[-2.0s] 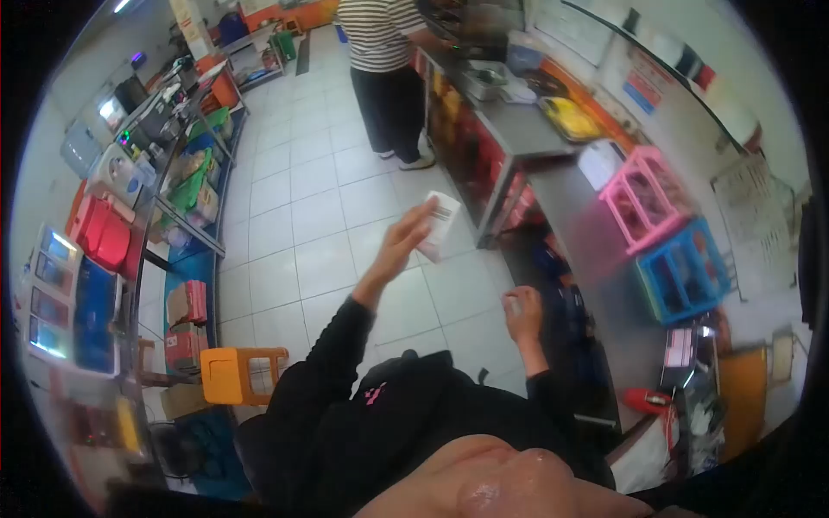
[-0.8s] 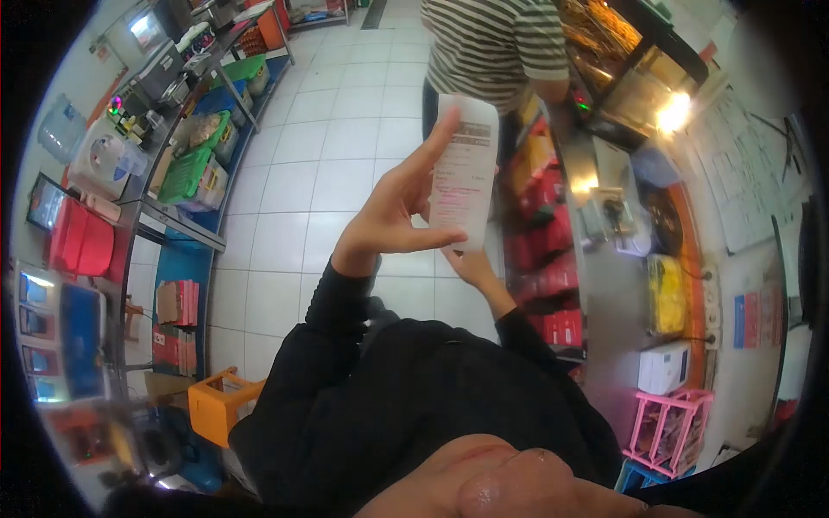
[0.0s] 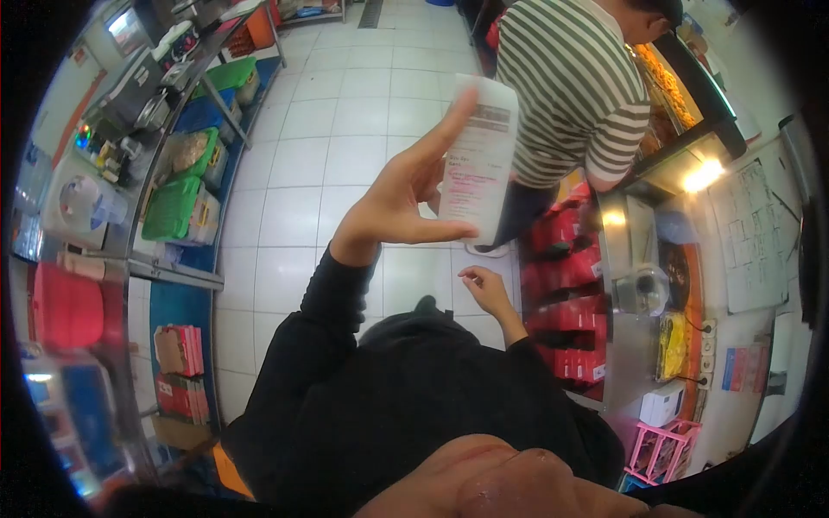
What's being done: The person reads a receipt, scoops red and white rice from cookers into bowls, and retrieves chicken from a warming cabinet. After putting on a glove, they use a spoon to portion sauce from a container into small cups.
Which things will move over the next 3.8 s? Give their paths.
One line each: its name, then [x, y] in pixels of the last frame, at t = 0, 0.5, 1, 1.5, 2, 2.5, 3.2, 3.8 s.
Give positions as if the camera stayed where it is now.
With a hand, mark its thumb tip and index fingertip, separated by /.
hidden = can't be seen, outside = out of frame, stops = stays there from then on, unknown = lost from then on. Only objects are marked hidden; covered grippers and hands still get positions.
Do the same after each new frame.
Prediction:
paper receipt: [479, 161] [491, 19] outside outside outside outside outside outside
left hand: [474, 235]/[471, 97] [491, 58]/outside [467, 1]/outside outside outside outside outside outside
right hand: [466, 281]/[463, 275] [464, 190]/[462, 187] [438, 85]/[436, 85] [477, 37]/[477, 37] outside [662, 12]/[665, 11] outside outside

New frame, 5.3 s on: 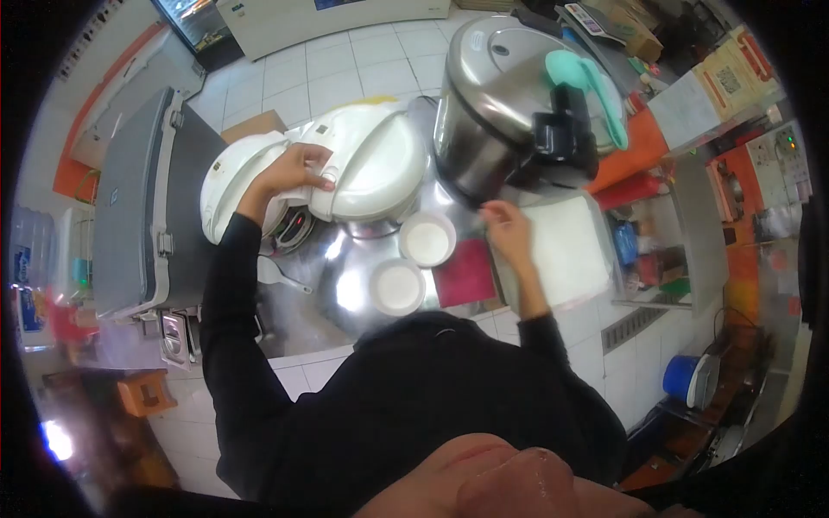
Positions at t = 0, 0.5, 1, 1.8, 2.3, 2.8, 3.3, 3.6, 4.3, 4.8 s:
paper receipt: [295, 194] hidden hidden [347, 273] [337, 271] [340, 280] [343, 288] [352, 295] [339, 305] [347, 285]
clear plastic cup: hidden [508, 230] [508, 233] [307, 190] [327, 194] [338, 179] [350, 157] [362, 217] [371, 288] [319, 179]
white rice cooker lid: [367, 158] [384, 71] stops

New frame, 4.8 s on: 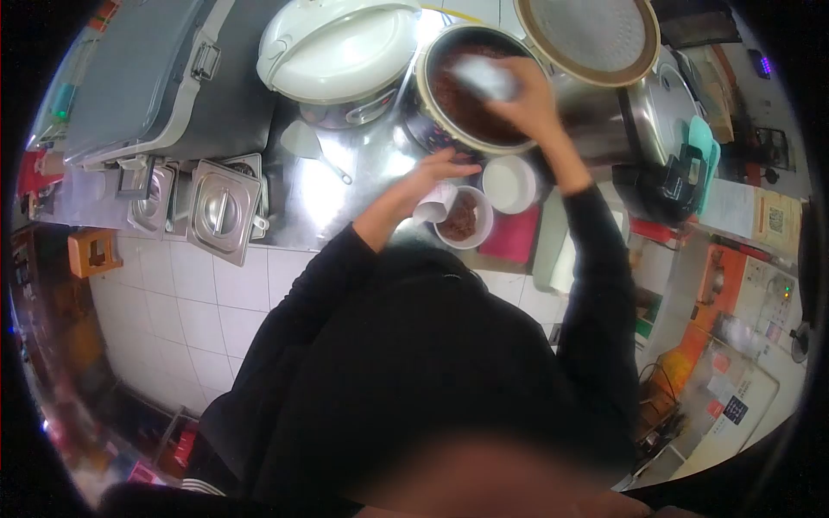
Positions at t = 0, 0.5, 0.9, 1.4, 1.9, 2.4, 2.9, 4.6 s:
paper receipt: [435, 202] [433, 194] [431, 195] [428, 199] [394, 206] [394, 206] hidden hidden
clear plastic cup: [482, 79] [464, 96] [476, 97] [508, 71] [503, 200] [468, 218] [514, 206] [552, 223]
white rice cooker lid: [341, 45] [341, 45] [341, 45] [341, 45] [341, 45] [341, 45] [352, 52] [354, 17]
left hand: [463, 168]/[473, 161] [450, 159]/[467, 146] [452, 157]/[469, 147] [451, 159]/[469, 157] [398, 166]/[405, 158] [398, 170]/[403, 159] [329, 30]/[322, 21] outside
right hand: [496, 102]/[498, 70] [483, 109]/[464, 82] [488, 95]/[483, 79] [527, 70]/[521, 66] [509, 211]/[523, 188] [472, 238]/[483, 211] [523, 213]/[534, 201] [405, 98]/[408, 82]

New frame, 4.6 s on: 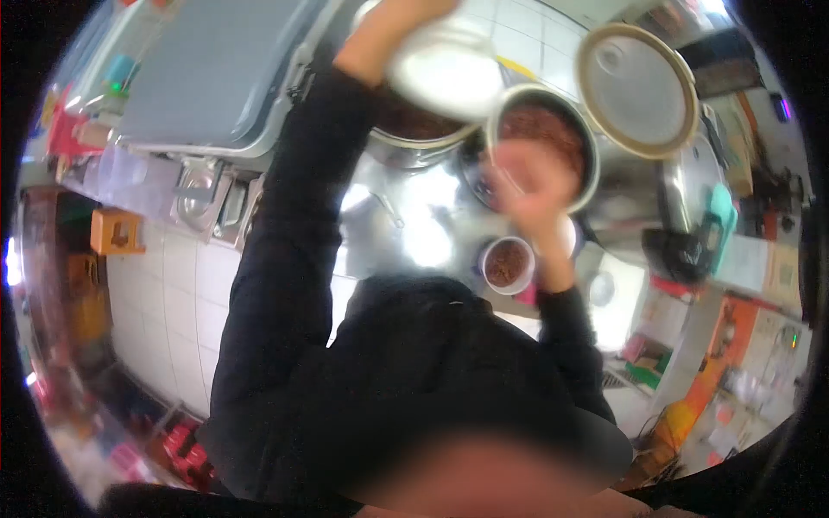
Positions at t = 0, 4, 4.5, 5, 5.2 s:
teal rice scoop: [720, 215] hidden [591, 238] [571, 244] [639, 300]
white rice cooker lid: [443, 70] hidden hidden hidden [424, 91]
large steel rice cooker lid: [693, 181] hidden [751, 213] [748, 207] [755, 207]

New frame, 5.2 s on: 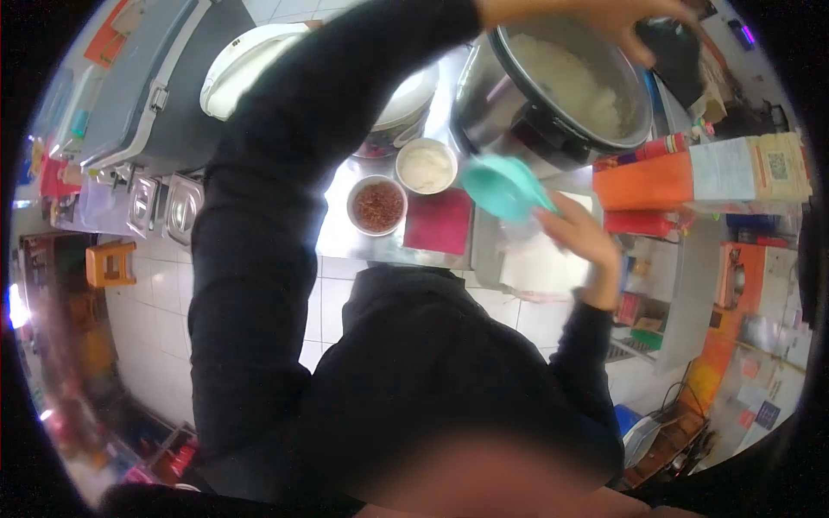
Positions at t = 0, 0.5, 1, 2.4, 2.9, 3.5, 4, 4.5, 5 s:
paper receipt: hidden hidden [330, 122] [296, 314] [351, 265] [370, 257] [287, 388] [283, 462] [198, 464]
blue and white paper bowl: [377, 205] [377, 205] [377, 205] [377, 205] [375, 206] [369, 205] [235, 370] [254, 475] [179, 472]
blue and white paper bowl: [426, 166] [426, 166] [426, 166] [426, 166] [426, 166] [425, 166] [290, 295] [231, 419] [147, 383]
teal rice scoop: [505, 188] [616, 46] [615, 51] [615, 51] [615, 51] [615, 51] [615, 51] hidden hidden
large steel rice cooker lid: [667, 39] [567, 45] [567, 45] [567, 45] [567, 45] [567, 45] [567, 45] hidden hidden
left hand: [644, 53]/[688, 27] [417, 149]/[409, 122] [365, 127]/[371, 93] [288, 284]/[285, 275] [352, 225]/[343, 207] [356, 226]/[343, 211] [259, 385]/[238, 377] [271, 471]/[265, 477] [191, 471]/[190, 474]
right hand: [538, 212]/[533, 205] [637, 80]/[645, 73] [466, 169]/[474, 159] outside/[417, 14] [456, 143]/[471, 135] [454, 172]/[450, 154] [313, 287]/[300, 274] [234, 414]/[231, 410] [145, 380]/[142, 376]

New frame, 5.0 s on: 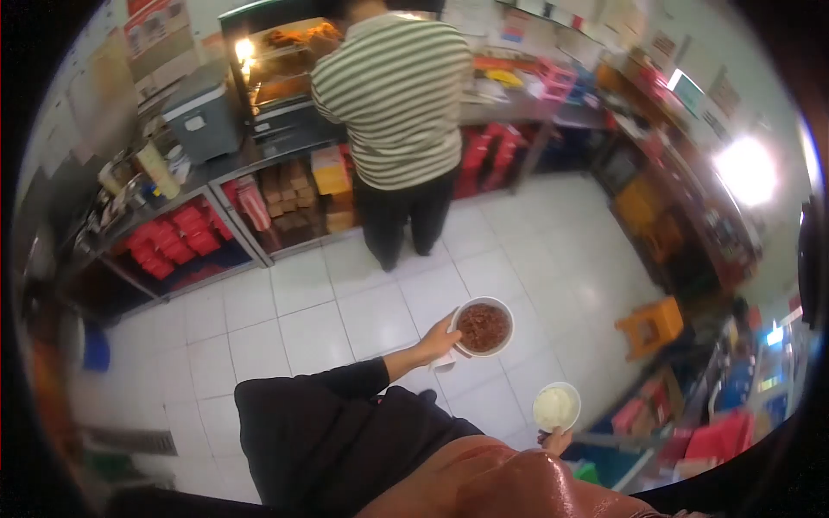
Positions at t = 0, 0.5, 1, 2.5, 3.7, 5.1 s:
paper receipt: [444, 360] [464, 237] [507, 140] [517, 71] hidden hidden
blue and white paper bowl: [482, 326] [478, 189] [516, 113] [552, 59] hidden hidden
blue and white paper bowl: [556, 408] [533, 168] [551, 140] [560, 59] hidden hidden
left hand: [458, 332]/[465, 307] [461, 208]/[456, 198] [505, 128]/[502, 124] [527, 74]/[512, 63] unknown
right hand: [556, 429]/[563, 418] [543, 180]/[538, 179] [559, 148]/[555, 149] [520, 75]/[508, 65] unknown

